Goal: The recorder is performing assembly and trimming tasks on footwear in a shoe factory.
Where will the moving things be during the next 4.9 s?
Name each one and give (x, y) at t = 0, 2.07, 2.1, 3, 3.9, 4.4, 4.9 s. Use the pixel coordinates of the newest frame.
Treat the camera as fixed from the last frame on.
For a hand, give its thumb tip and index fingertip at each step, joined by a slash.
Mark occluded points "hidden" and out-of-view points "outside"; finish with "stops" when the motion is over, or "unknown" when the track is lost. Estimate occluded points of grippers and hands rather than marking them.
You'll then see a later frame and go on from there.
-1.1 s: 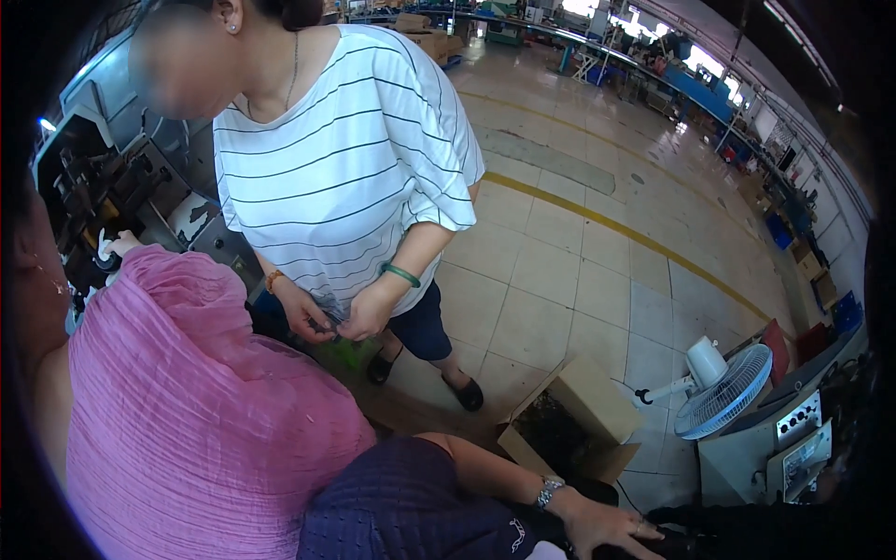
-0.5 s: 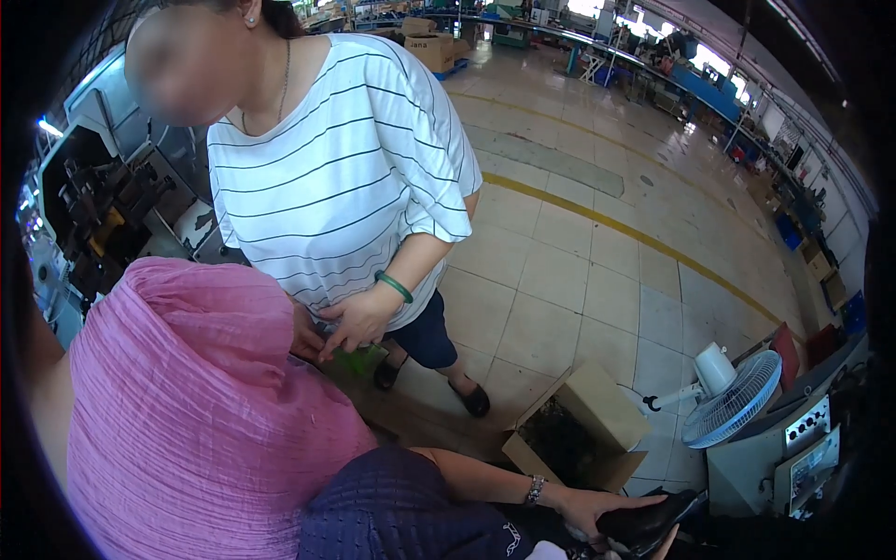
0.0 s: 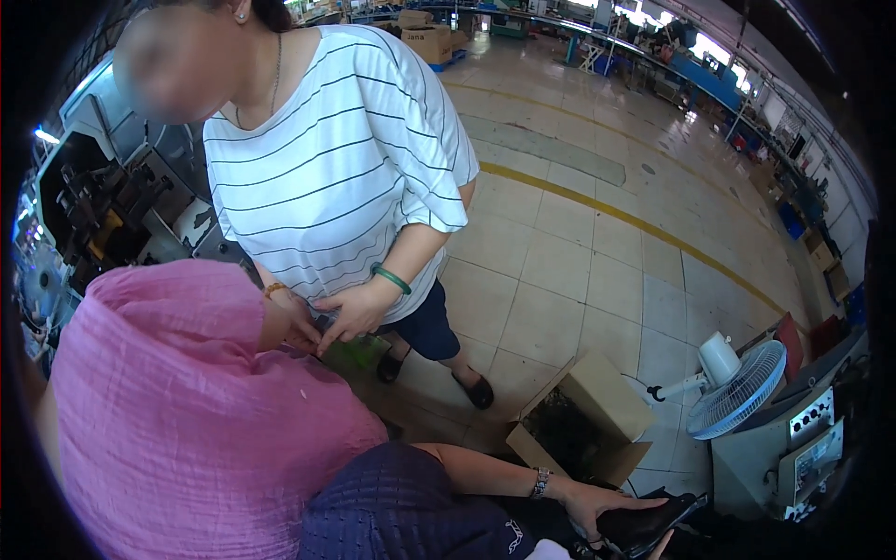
black ankle boot with white insole: (644, 526) (632, 519) (625, 522) outside outside outside outside
thin black tie cord: hidden (613, 506) (616, 509) outside outside outside outside
left hand: (588, 546)/(664, 494) (597, 532)/(624, 508) (600, 531)/(618, 514) (626, 559)/(637, 549) (645, 556)/(652, 555) (634, 554)/(644, 559) (633, 555)/outside
right hand: (617, 558)/(667, 532) outside outside outside outside outside outside

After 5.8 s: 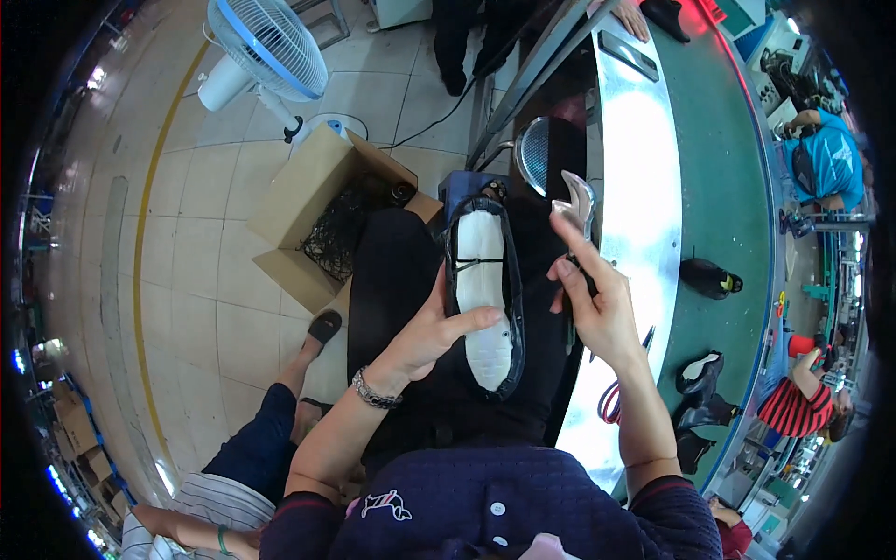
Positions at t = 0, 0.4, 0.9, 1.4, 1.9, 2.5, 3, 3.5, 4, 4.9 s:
black ankle boot with white insole: (484, 294) (482, 295) (484, 324) (480, 340) (485, 347) (493, 315) (461, 305) (477, 290) (483, 291) (492, 301)
green-handled lasting pliers: (578, 241) (539, 311) (534, 342) (549, 363) (541, 399) (612, 317) (620, 301) stops
red-handled scissors: (617, 389) (617, 389) (617, 389) (617, 389) (617, 389) (617, 389) (617, 389) (647, 387) (536, 355) (631, 400)
thin black tie cord: (479, 262) hidden hidden hidden hidden (469, 396) (455, 289) (473, 252) (478, 253) (512, 237)
left hand: (496, 317)/(466, 261) (474, 373)/(460, 271) (460, 380)/(463, 281) (497, 305)/(486, 288) (503, 324)/(492, 303) (486, 296)/(484, 276) (430, 262)/(466, 268) (438, 253)/(479, 258) (466, 289)/(445, 260) (493, 250)/(484, 244)
right hand: (555, 275)/(561, 219) (488, 371)/(519, 291) (498, 385)/(512, 329) (549, 372)/(529, 366) (520, 383)/(546, 421) (604, 311)/(602, 313) (646, 352)/(660, 342) (649, 388)/(643, 376) (584, 349)/(523, 408) (624, 386)/(618, 391)

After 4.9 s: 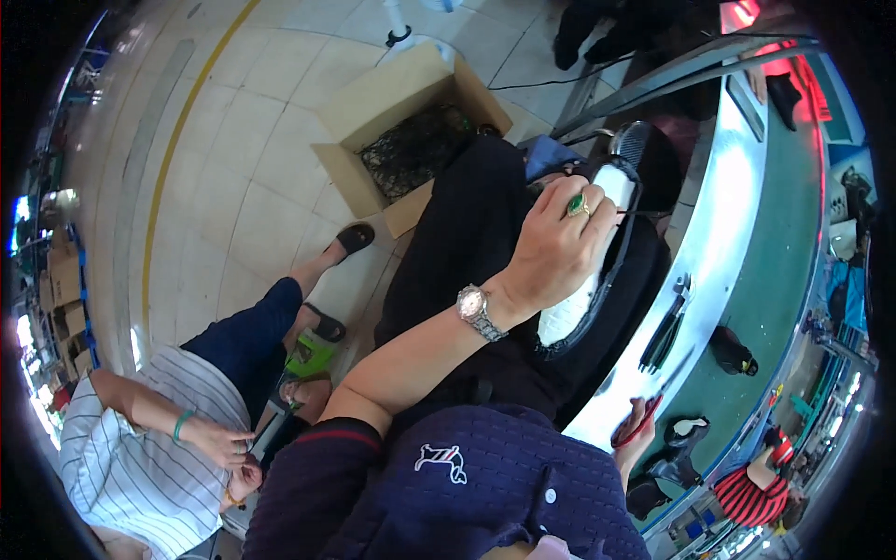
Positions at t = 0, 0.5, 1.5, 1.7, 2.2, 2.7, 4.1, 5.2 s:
black ankle boot with white insole: (595, 266) (593, 271) (623, 231) (650, 225) (658, 209) (646, 219) (641, 209) (648, 208)
green-handled lasting pliers: (668, 322) (668, 322) (673, 309) (680, 323) (711, 273) (698, 281) (735, 235) (733, 227)
thin black tie cord: (634, 214) (671, 171) hidden hidden hidden hidden hidden hidden
left hand: (609, 219)/(607, 209) (624, 169)/(620, 160) (662, 294)/(678, 249) (679, 233)/(678, 204) (692, 192)/(672, 177) (646, 252)/(685, 207) (656, 235)/(673, 213) (639, 226)/(659, 194)
right hand: (639, 401)/(629, 405) (635, 422)/(643, 424) (665, 314)/(681, 312) (679, 323)/(671, 314) (701, 294)/(703, 252) (679, 291)/(694, 254) (717, 249)/(735, 214) (700, 251)/(739, 201)

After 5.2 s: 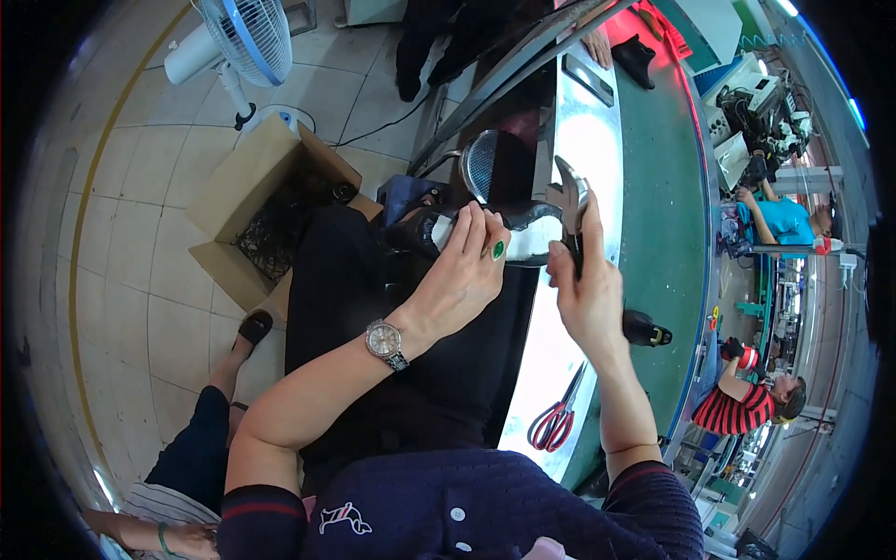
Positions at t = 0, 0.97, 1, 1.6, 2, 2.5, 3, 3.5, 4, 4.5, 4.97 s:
black ankle boot with white insole: (483, 235) (478, 231) (478, 229) (474, 255) (387, 278) (418, 303) (437, 304) (430, 306) (433, 308) (431, 314) (438, 316)
green-handled lasting pliers: (573, 224) (495, 233) (493, 230) (541, 232) (478, 312) (428, 319) (454, 334) (444, 243) (445, 279) (449, 313) (447, 369)
left hand: (478, 256)/(489, 218) (455, 266)/(449, 182) (455, 266)/(450, 181) (449, 287)/(435, 184) (365, 275)/(345, 279) (396, 324)/(382, 304) (415, 275)/(420, 246) (429, 289)/(418, 243) (436, 308)/(420, 251) (411, 323)/(407, 269) (409, 327)/(413, 280)
right hand: (549, 256)/(577, 192) (501, 262)/(513, 194) (500, 262)/(511, 194) (544, 249)/(549, 206) (481, 345)/(474, 281) (463, 353)/(425, 295) (475, 360)/(441, 310) (487, 272)/(441, 220) (469, 305)/(432, 247) (499, 344)/(448, 299) (505, 358)/(429, 365)

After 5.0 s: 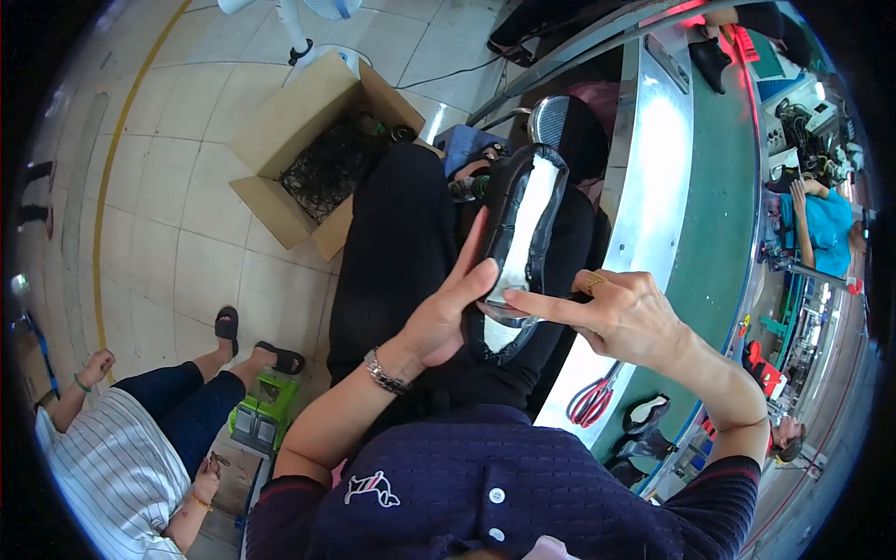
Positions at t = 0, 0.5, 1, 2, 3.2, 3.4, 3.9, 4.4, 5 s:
black ankle boot with white insole: (518, 252) (511, 249) (510, 256) (508, 232) (494, 284) (513, 257) (683, 275) (696, 313) (696, 313)
green-handled lasting pliers: (525, 309) (512, 259) (545, 262) (499, 314) (610, 303) (618, 301) stops
black ankle boot with white insole: (688, 330) (688, 330) (688, 330) (688, 330) (688, 330) (688, 330) (688, 330) (679, 337) (696, 361)
left hand: (490, 257)/(490, 213) (507, 280)/(481, 210) (471, 272)/(484, 228) (497, 345)/(498, 313) (487, 353)/(479, 234) (517, 346)/(533, 262) (541, 298)/(526, 215) (530, 298)/(536, 256) (554, 313)/(564, 265)
right hand: (579, 309)/(508, 301) (543, 291)/(504, 223) (570, 304)/(544, 234) (538, 331)/(482, 300) (597, 320)/(617, 293) (532, 369)/(547, 308) (675, 298)/(664, 294) (683, 337)/(692, 344) (731, 374)/(724, 380)

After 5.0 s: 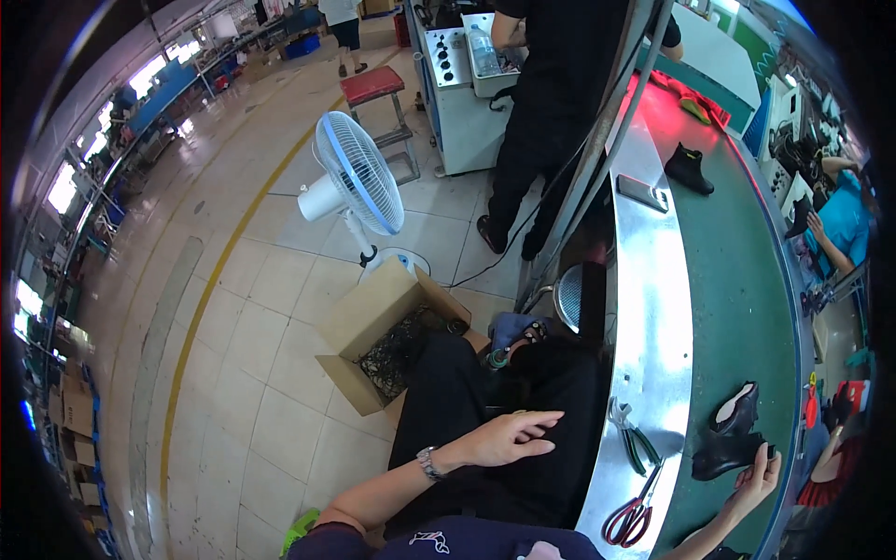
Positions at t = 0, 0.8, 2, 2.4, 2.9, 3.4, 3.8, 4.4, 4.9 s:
green-handled lasting pliers: (631, 434) (631, 434) (630, 425) (586, 396) (549, 366) (554, 365) (572, 297) (544, 316) (520, 331)
black ankle boot with white insole: (728, 455) (458, 359) (498, 395) (508, 390) (514, 387) (514, 388) (518, 394) (511, 396) (511, 396)
left hand: (551, 449)/(563, 411) (469, 420)/(434, 330) (517, 376)/(504, 351) (497, 353)/(494, 325) (499, 339)/(501, 323) (497, 341)/(508, 322) (497, 353)/(512, 326) (495, 344)/(504, 332) (494, 335)/(494, 319)
right hand: (769, 448)/(763, 458) (473, 425)/(487, 361) (632, 432)/(640, 414) (584, 406)/(579, 371) (539, 372)/(541, 345) (545, 379)/(550, 340) (556, 339)/(557, 278) (550, 354)/(541, 295) (538, 358)/(531, 304)

